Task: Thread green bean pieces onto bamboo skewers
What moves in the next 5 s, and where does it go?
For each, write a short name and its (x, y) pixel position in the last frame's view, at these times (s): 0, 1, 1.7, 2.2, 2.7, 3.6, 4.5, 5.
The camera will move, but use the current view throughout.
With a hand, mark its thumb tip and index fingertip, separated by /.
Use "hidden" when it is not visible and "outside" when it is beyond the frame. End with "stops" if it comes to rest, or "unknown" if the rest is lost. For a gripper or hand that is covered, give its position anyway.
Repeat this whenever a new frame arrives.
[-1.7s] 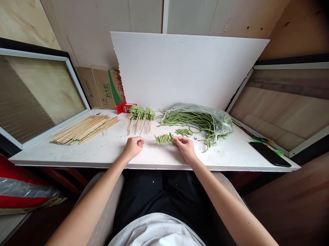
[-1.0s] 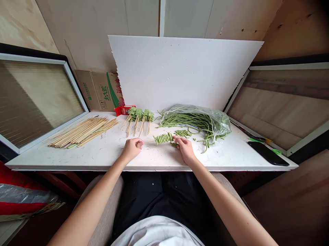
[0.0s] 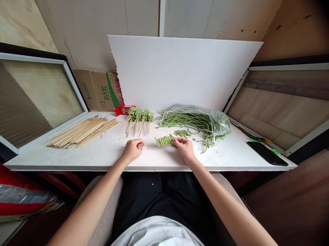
right hand: (173, 139)/(173, 140) (182, 144)/(180, 142) (178, 136)/(176, 135) (177, 136)/(174, 137) (181, 137)/(182, 139) (182, 141)/(182, 143) (181, 141)/(181, 138) (183, 139)/(182, 141)

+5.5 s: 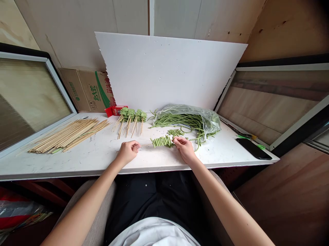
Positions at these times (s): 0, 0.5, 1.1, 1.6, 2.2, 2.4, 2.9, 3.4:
right hand: (174, 139)/(173, 139) (173, 140)/(173, 140) (171, 141)/(172, 142) (174, 139)/(172, 139) (173, 139)/(172, 142) (172, 140)/(171, 142) (172, 140)/(170, 142) (179, 135)/(172, 138)

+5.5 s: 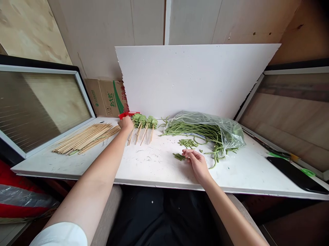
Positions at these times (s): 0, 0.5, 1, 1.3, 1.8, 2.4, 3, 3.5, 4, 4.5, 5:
bare bamboo skewer: hidden hidden hidden hidden hidden hidden hidden hidden (90, 141) (113, 123) (151, 145)
left hand: (132, 122)/(131, 120) (131, 123)/(131, 121) (133, 125)/(131, 122) (133, 123)/(127, 124) (123, 149)/(123, 153) (86, 152)/(90, 149) (87, 148)/(92, 149) (90, 145)/(91, 146) (92, 144)/(91, 147) (103, 142)/(101, 141) (137, 153)/(139, 154)
right hand: (187, 150)/(183, 152) (186, 150)/(183, 152) (187, 150)/(183, 152) (187, 151)/(182, 152) (197, 147)/(194, 148) (188, 153)/(189, 152) (189, 155)/(190, 154) (190, 157)/(190, 156) (194, 156)/(193, 156) (185, 159)/(184, 161) (188, 155)/(186, 156)

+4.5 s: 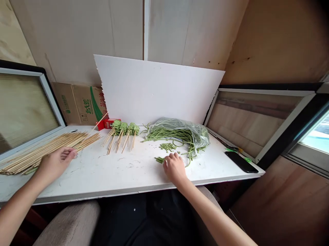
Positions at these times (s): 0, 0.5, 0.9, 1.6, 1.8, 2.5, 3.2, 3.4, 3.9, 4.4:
bare bamboo skewer: (90, 131) (133, 150) (136, 154) (139, 157) (139, 157) (141, 160) stops
green bean piece: hidden hidden (165, 158) (169, 151) (166, 153) stops
left hand: (77, 152)/(75, 152) (119, 160)/(120, 161) (120, 164)/(121, 165) (121, 166)/(121, 170) (122, 166)/(122, 170) stops
right hand: (166, 161)/(165, 162) (168, 157)/(167, 158) (169, 158)/(167, 159) (171, 148)/(169, 150) (168, 150)/(166, 151) stops

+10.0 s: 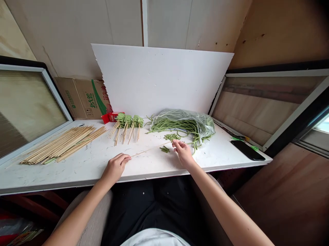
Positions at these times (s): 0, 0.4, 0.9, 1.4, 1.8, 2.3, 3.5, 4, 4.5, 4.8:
bare bamboo skewer: (147, 150) (147, 151) (147, 150) (147, 151) (146, 151) (142, 145) stops
green bean piece: (173, 142) (171, 143) (169, 142) (169, 143) (167, 143) (165, 144) hidden hidden hidden hidden
green bean piece: hidden hidden hidden hidden hidden hidden (164, 148) (170, 141) (163, 144) (163, 145)
left hand: (128, 159)/(131, 160) (122, 162)/(129, 162) (124, 161)/(130, 162) (124, 163)/(129, 163) (123, 163)/(128, 164) (123, 160)/(128, 160) (125, 158)/(130, 159) stops
right hand: (174, 141)/(172, 144) (172, 141)/(170, 145) (170, 141)/(168, 143) (170, 143)/(168, 140) (167, 144)/(167, 141) (167, 144)/(170, 138) (162, 147)/(165, 149) (169, 141)/(170, 143) (164, 144)/(163, 148) (164, 146)/(163, 147)

